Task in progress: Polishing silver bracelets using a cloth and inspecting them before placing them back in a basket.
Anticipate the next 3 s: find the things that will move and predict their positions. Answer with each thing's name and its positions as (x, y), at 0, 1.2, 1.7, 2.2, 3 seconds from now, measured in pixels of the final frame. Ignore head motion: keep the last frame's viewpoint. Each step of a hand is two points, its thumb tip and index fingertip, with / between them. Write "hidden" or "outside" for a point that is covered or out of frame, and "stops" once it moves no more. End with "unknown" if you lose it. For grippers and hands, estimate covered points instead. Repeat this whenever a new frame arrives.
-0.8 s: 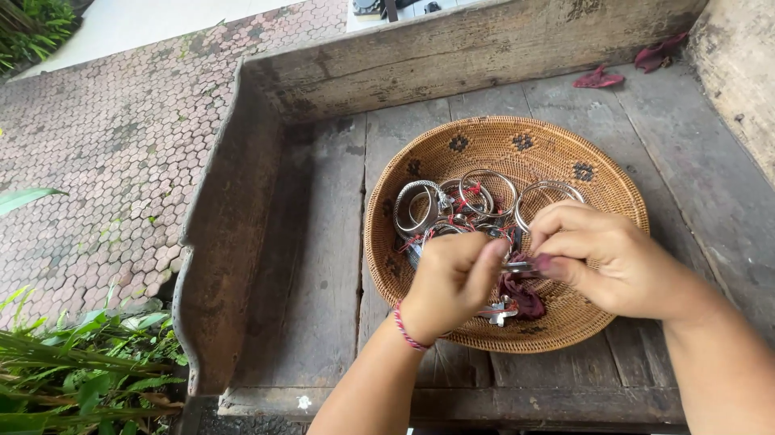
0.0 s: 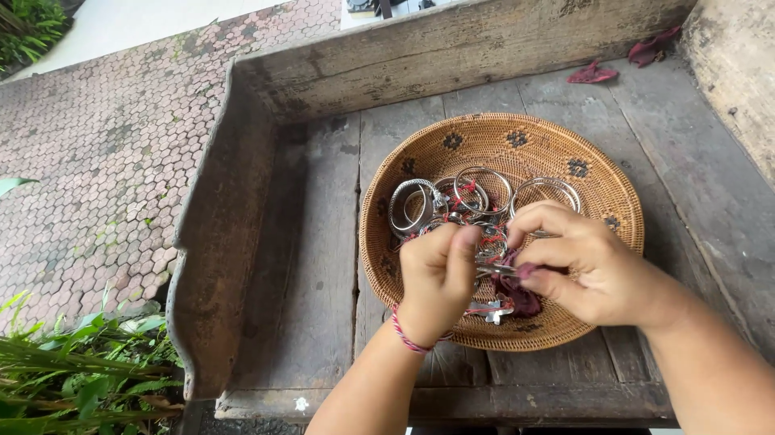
silver bracelet: (498, 271) (503, 233) (496, 251) (497, 248) (500, 243)
small maroon polishing cloth: (524, 271) (547, 234) (520, 251) (536, 263) (526, 232)
left hand: (472, 233)/(451, 271) (452, 218)/(474, 228) (492, 233)/(459, 273) (525, 270)/(509, 298) (477, 221)/(484, 234)
right hand: (523, 278)/(520, 277) (547, 240)/(530, 238) (518, 256)/(503, 250) (536, 275)/(517, 275) (525, 240)/(513, 223)

